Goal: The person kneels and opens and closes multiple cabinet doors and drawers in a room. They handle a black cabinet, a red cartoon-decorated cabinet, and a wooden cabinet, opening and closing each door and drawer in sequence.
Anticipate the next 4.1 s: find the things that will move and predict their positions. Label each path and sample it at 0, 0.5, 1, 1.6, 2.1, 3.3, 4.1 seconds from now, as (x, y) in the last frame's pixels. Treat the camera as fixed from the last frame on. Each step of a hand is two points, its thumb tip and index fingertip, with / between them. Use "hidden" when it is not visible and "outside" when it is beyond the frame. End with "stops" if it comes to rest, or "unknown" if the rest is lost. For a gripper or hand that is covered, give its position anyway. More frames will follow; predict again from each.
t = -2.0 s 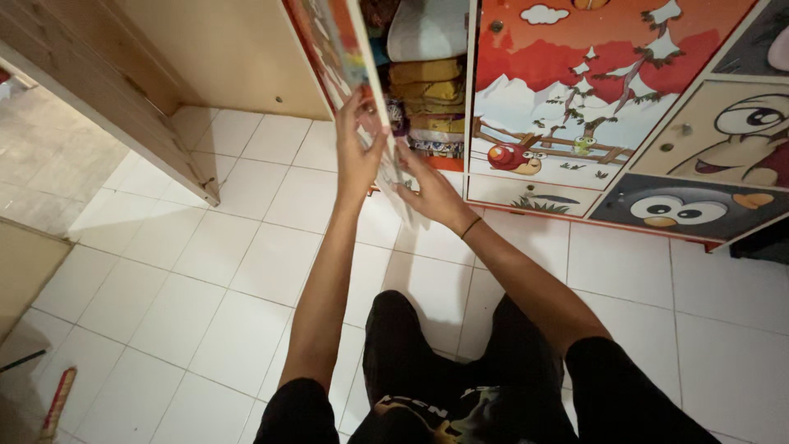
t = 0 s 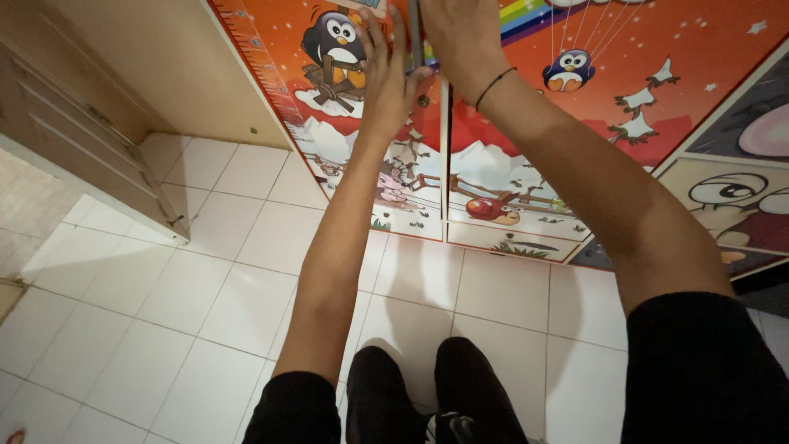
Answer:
red cartoon wardrobe door: (355, 99) (358, 101) (356, 112) (308, 166) (230, 158) (369, 128) (349, 119)
left hand: (433, 70)/(392, 13) (427, 67)/(398, 15) (420, 79)/(398, 36) (304, 173)/(273, 138) (199, 212)/(177, 177) (443, 93)/(404, 74) (433, 61)/(392, 22)

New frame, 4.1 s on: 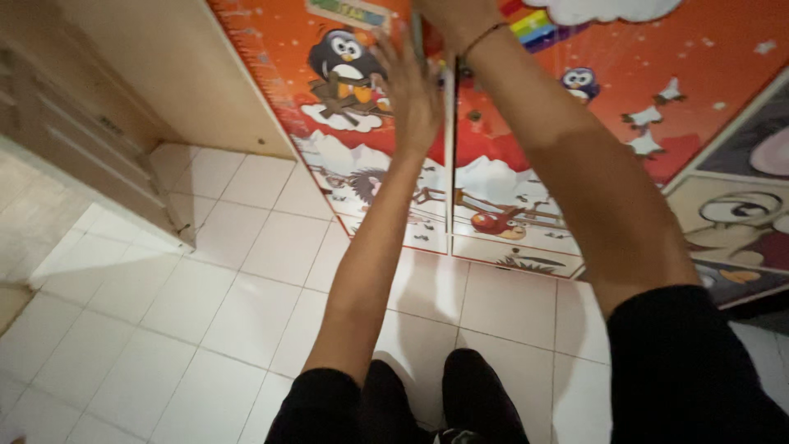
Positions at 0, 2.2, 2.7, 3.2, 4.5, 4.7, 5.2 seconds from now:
red cartoon wardrobe door: (357, 111) (293, 126) (313, 115) (352, 101) (355, 84) (354, 88) (359, 95)
left hand: (436, 60)/(400, 22) (354, 256)/(350, 247) (359, 228)/(363, 212) (411, 94)/(405, 96) (423, 10)/(404, 15) (423, 10)/(403, 17) (428, 47)/(411, 33)

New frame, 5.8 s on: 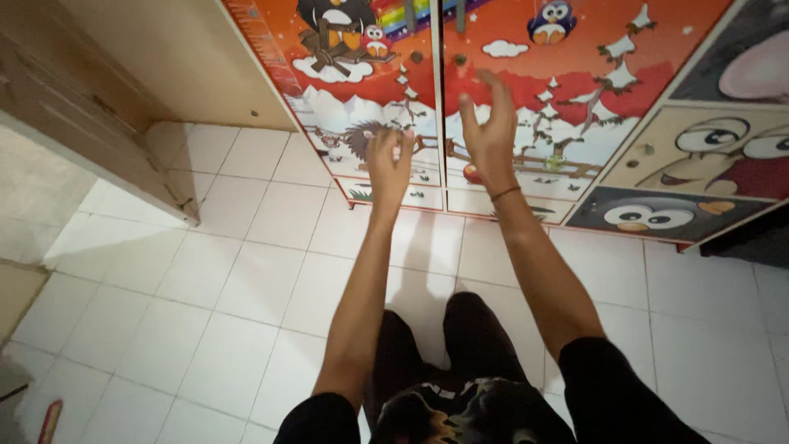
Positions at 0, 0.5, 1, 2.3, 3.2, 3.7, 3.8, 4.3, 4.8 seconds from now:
left hand: (412, 133)/(404, 144) (403, 196)/(398, 209) (367, 192)/(354, 175) outside unknown
right hand: (464, 96)/(483, 74) (430, 176)/(446, 140) (371, 198)/(365, 160) outside unknown

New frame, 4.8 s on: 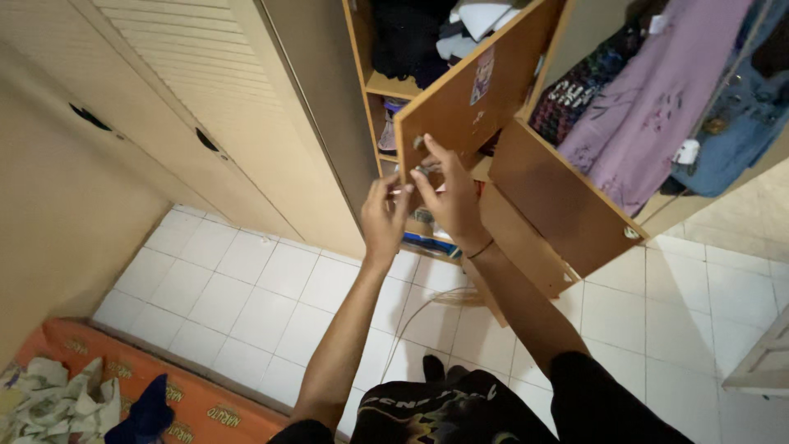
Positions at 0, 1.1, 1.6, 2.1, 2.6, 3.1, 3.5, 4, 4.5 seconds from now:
brown cabinet door with cartoon sticker and lock: (475, 86) (439, 39) (429, 57) (429, 57) hidden hidden hidden hidden hidden
plain tan cabinet door: (561, 197) (561, 197) (561, 197) (561, 197) (687, 247) (701, 253) (680, 258) (583, 189) (494, 134)
left hand: (406, 186)/(398, 176) (341, 129)/(344, 114) (350, 123)/(339, 92) (409, 118)/(401, 75) (395, 52)/(397, 2) (413, 17)/outside (419, 115)/(419, 91) (472, 224)/(479, 210) (415, 150)/(401, 133)
right hand: (411, 172)/(424, 141) (361, 80)/(354, 47) (366, 110)/(369, 67) (734, 315)/outside outside outside (719, 328)/(771, 334) (527, 255)/(533, 243) (597, 255)/(609, 236)

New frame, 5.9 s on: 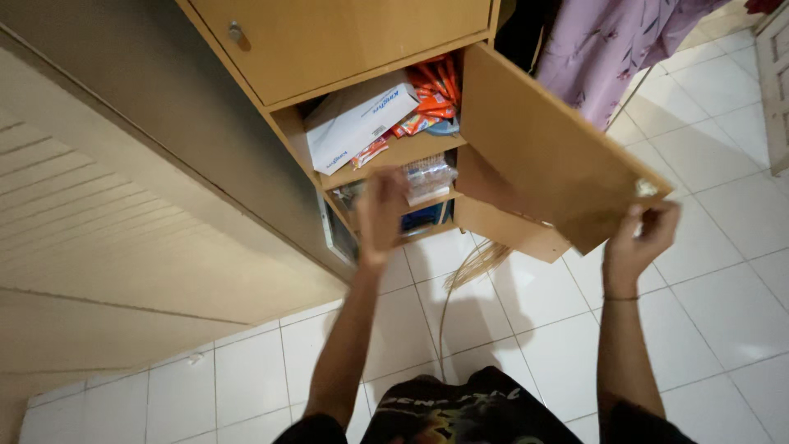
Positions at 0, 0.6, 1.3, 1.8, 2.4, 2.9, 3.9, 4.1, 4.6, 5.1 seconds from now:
brown cabinet door with torn stickers: (555, 148) (475, 166) (410, 160) (454, 139) (465, 65) stops
tan cabinet door with two stickers: (493, 187) (493, 187) (493, 187) (493, 187) (582, 189) (577, 140) (521, 124) (524, 123) (521, 123) (520, 135)
brown cabinet door with small white mark: (508, 229) (508, 229) (508, 229) (508, 229) (508, 229) (508, 229) (508, 229) (508, 229) (621, 229) (606, 263)
left hand: (398, 176)/(399, 175) (459, 249)/(449, 224) (375, 181)/(368, 160) (406, 180)/(390, 150) (403, 129)/(384, 90) (425, 136)/(411, 98) (458, 159)/(455, 117) (474, 166)/(466, 124) (472, 155)/(463, 110) (487, 214)/(483, 203)
right hand: (636, 203)/(640, 210) (456, 252)/(475, 241) (380, 204)/(375, 181) (609, 237)/(629, 218) (667, 227)/(673, 214) (619, 194)/(633, 176) (615, 241)/(634, 223) (648, 258)/(673, 242) (660, 277)/(704, 248) (649, 309)/(653, 306)

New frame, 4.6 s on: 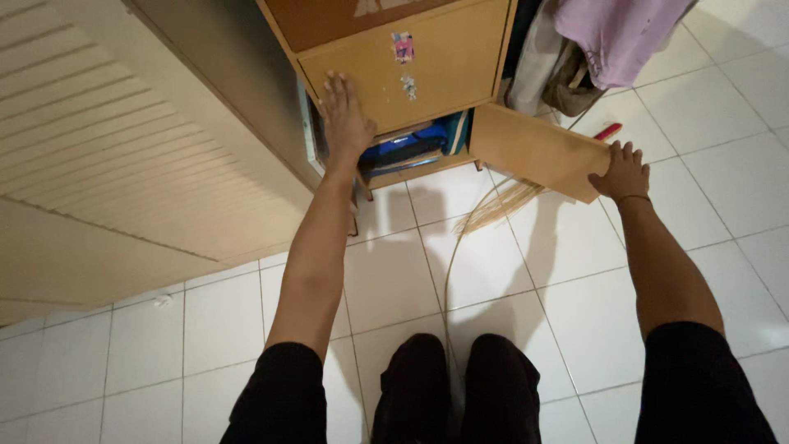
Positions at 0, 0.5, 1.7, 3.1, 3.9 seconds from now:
brown cabinet door with small white mark: (539, 150) (536, 190) (394, 148) (367, 238) (367, 238)
left hand: (372, 119)/(342, 72) (409, 176)/(402, 166) (376, 183)/(341, 174) (375, 256)/(374, 241) (461, 274)/(462, 272)
right hand: (588, 177)/(617, 135) (587, 211)/(590, 206) (440, 215)/(436, 210) (404, 232)/(393, 198) (494, 237)/(485, 180)

